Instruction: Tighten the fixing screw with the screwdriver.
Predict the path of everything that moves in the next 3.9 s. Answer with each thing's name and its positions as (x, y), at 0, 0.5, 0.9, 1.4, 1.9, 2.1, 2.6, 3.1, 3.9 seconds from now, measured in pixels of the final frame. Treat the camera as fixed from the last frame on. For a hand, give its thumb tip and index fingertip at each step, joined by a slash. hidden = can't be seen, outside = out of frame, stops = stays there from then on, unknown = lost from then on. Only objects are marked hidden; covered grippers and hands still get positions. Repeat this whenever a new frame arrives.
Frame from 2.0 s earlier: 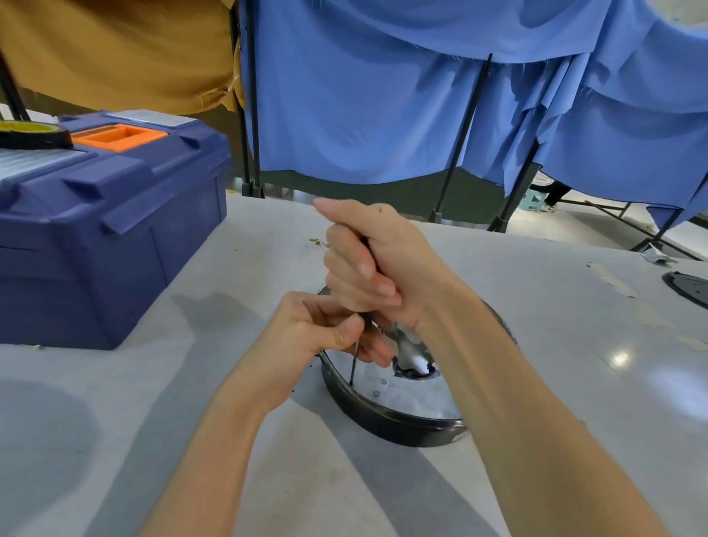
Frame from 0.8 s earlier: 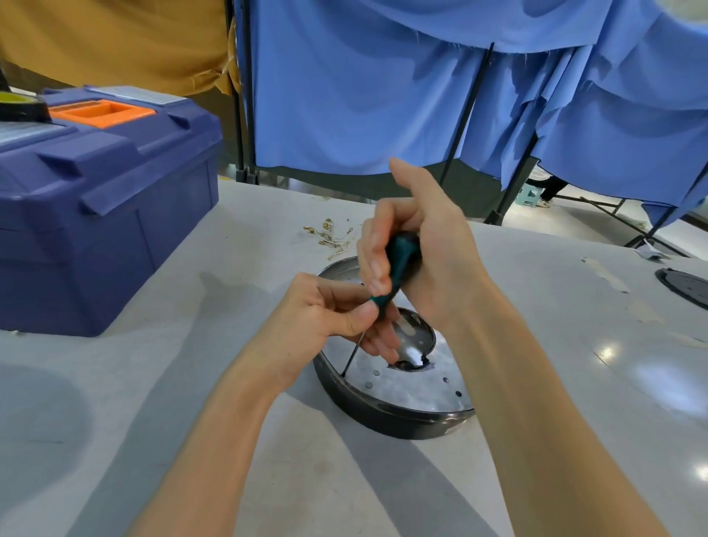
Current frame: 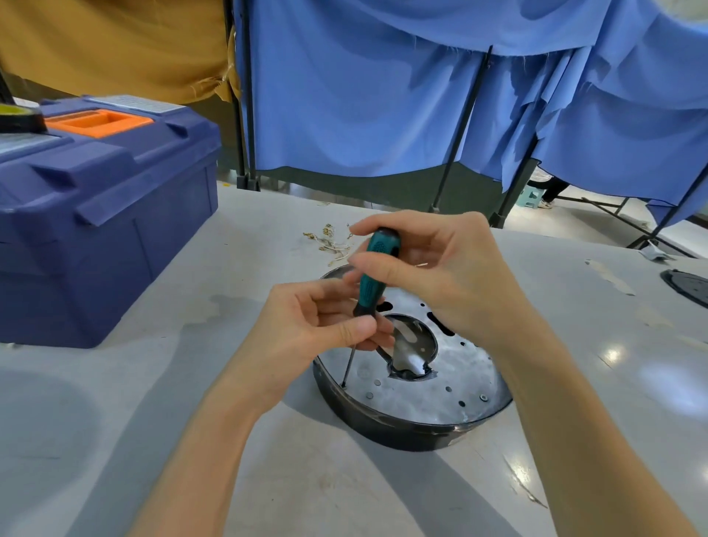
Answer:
teal-handled screwdriver: (367, 302) (381, 307) (526, 275) (408, 397) (449, 339) (471, 307) outside (563, 327) (480, 329)
round black housing with metal disk: (412, 357) (412, 357) (412, 357) (415, 351) (419, 337) (437, 332) (438, 238) (398, 246) (364, 357)
left hand: (372, 320)/(380, 298) (367, 320)/(381, 302) (358, 359)/(362, 320) (340, 406)/(362, 394) (375, 427)/(397, 283) (377, 372)/(394, 285) (365, 287)/(360, 205) (344, 242)/(332, 213) (311, 308)/(294, 312)
right hand: (363, 259)/(359, 236) (345, 259)/(384, 258) (518, 181)/(519, 216) (374, 433)/(421, 414) (396, 361)/(435, 356) (411, 333)/(434, 320) (599, 158)/(584, 143) (470, 283)/(479, 260) (451, 346)/(486, 331)

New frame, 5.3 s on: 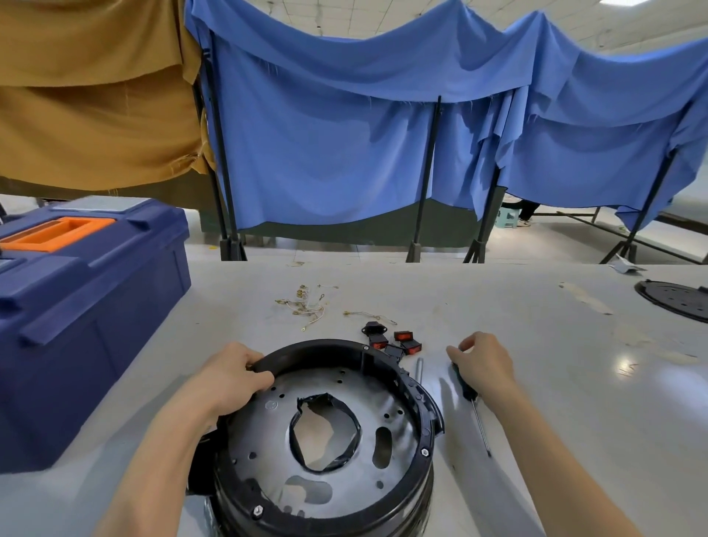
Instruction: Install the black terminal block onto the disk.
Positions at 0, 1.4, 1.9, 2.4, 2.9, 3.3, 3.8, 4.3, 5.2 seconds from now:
teal-handled screwdriver: (470, 396) (459, 406) stops
round black housing with metal disk: (323, 441) (309, 430) (302, 428) (275, 436) (264, 432) stops
black terminal block with red rocker: (410, 347) (392, 341) (394, 360) (383, 365) (376, 349) (374, 343) (383, 361) (367, 374) (362, 379)
left hand: (263, 383)/(265, 393) (256, 358)/(258, 371) (335, 338)/(314, 335) (396, 420)/(364, 386) (386, 385)/(378, 331) (370, 349)/(375, 346) (351, 379)/(344, 349) (371, 390)/(348, 343) (354, 397)/(359, 354)
right hand: (453, 346)/(461, 351) (397, 333)/(392, 337) (401, 350)/(394, 355) (389, 359)/(384, 359) (379, 346)/(369, 342) (379, 339)/(372, 348) (384, 368)/(388, 355) (369, 387)/(374, 373) (369, 375)/(373, 376)

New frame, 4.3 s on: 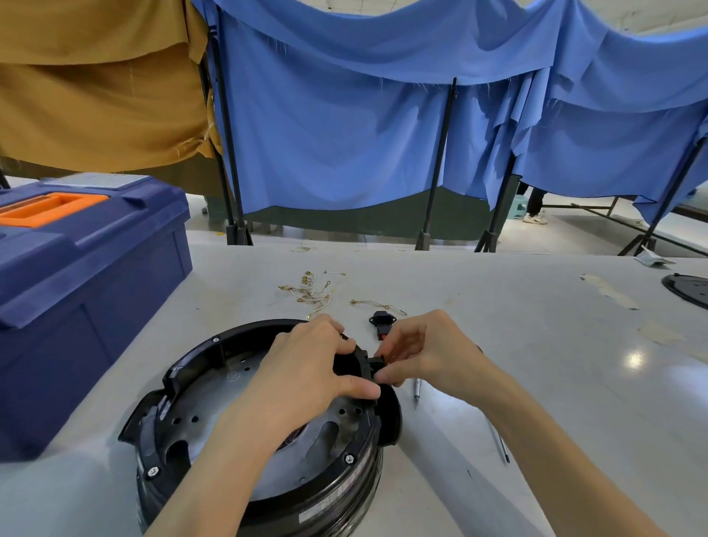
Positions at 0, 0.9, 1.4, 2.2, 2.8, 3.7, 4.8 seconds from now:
round black housing with metal disk: (262, 426) (260, 426) (260, 427) (264, 409) (266, 417) stops
black terminal block with red rocker: (376, 367) (370, 371) (369, 372) (352, 353) stops
black terminal block with red rocker: hidden hidden hidden (402, 344) (404, 328) (380, 369) (377, 371)
left hand: (381, 384)/(356, 332) (361, 391)/(367, 344) (359, 393)/(362, 352) (367, 382)/(361, 326) (366, 372)/(360, 318) (377, 386)/(369, 345) (369, 388)/(372, 352)
right hand: (378, 380)/(384, 366) (378, 367)/(382, 368) (392, 369)/(376, 377) (408, 336)/(410, 322) (399, 335)/(395, 316) (385, 382)/(391, 367) (385, 370)/(385, 370)

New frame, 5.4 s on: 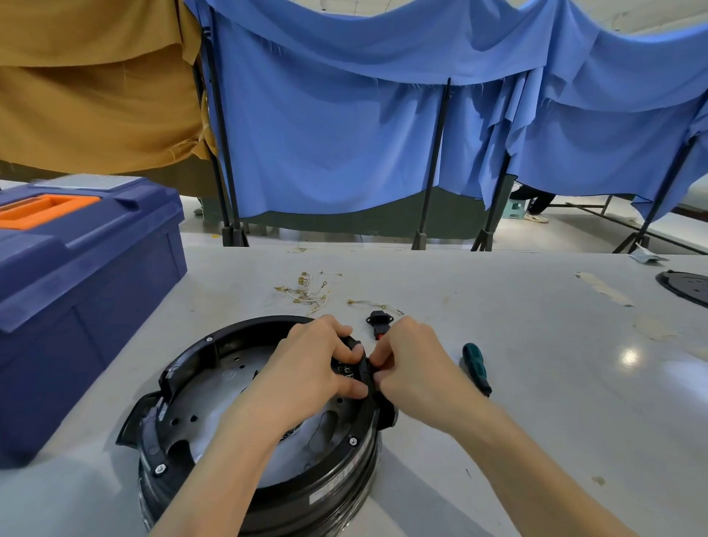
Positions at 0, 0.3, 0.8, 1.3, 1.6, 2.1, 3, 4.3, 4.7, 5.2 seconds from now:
black terminal block with red rocker: hidden hidden hidden hidden (419, 337) (422, 324) (398, 361) (392, 358) (393, 352) (398, 351)
left hand: (364, 390)/(362, 363) (367, 391)/(374, 359) (364, 388)/(366, 356) (367, 381)/(357, 317) (368, 381)/(353, 316) (368, 379)/(357, 319) (324, 381)/(329, 355) (362, 367)/(376, 316) (361, 368)/(377, 318) (346, 387)/(371, 315)
right hand: (387, 372)/(379, 374) (392, 371)/(379, 368) (388, 365)/(371, 368) (410, 336)/(399, 332) (419, 338)/(416, 333) (421, 336)/(415, 311) (402, 367)/(378, 359) (373, 359)/(366, 359) (372, 359)/(372, 364) (374, 354)/(374, 359)

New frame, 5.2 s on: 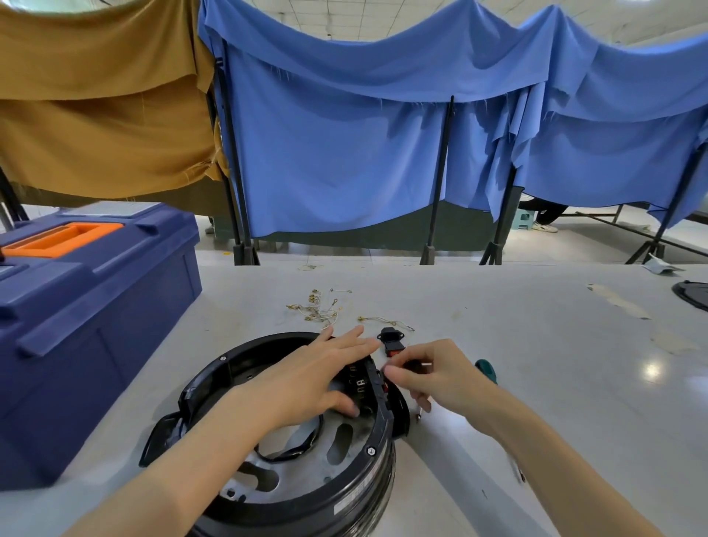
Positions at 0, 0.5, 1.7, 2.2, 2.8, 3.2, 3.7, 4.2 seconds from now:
black terminal block with red rocker: (409, 369) (399, 375) (391, 397) (405, 382) (393, 395) (385, 397) (382, 397) (378, 393)
left hand: (359, 406)/(382, 333) (374, 408)/(375, 359) (373, 421)/(378, 359) (367, 413)/(378, 358) (390, 426)/(378, 366) (392, 426)/(377, 364) (387, 427)/(374, 384) (389, 417)/(376, 360)
right hand: (386, 372)/(386, 377) (400, 397)/(394, 369) (403, 406)/(399, 388) (420, 388)/(418, 373) (405, 401)/(403, 387) (394, 402)/(390, 387) (390, 401)/(390, 388) (423, 345)/(424, 346)

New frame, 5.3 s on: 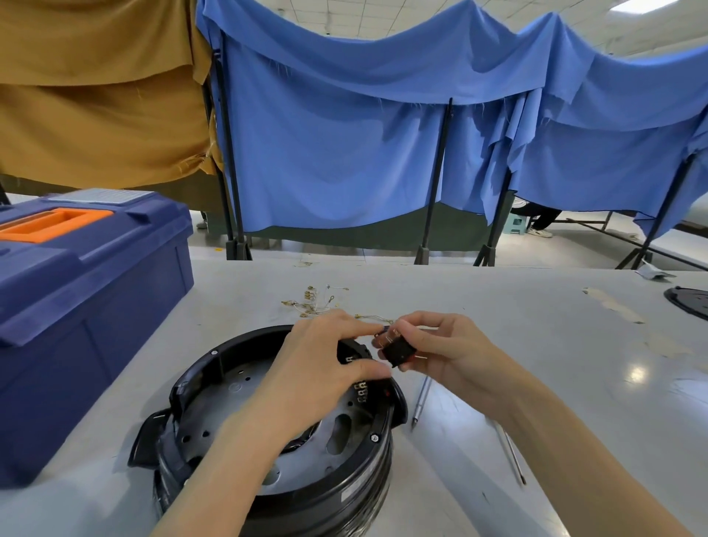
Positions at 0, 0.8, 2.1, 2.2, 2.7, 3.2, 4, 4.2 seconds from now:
black terminal block with red rocker: (396, 349) (392, 351) (397, 402) (397, 403) (397, 402) (397, 401) (392, 403) (390, 400)
left hand: (393, 365)/(397, 320) (398, 373)/(404, 327) (395, 418)/(383, 363) (392, 419)/(385, 364) stops
right hand: (398, 328)/(388, 335) (395, 338)/(382, 328) (404, 405)/(398, 392) (405, 404)/(398, 390) (402, 407)/(398, 395) (402, 404)/(397, 393) (397, 407)/(391, 390) (401, 401)/(396, 387)

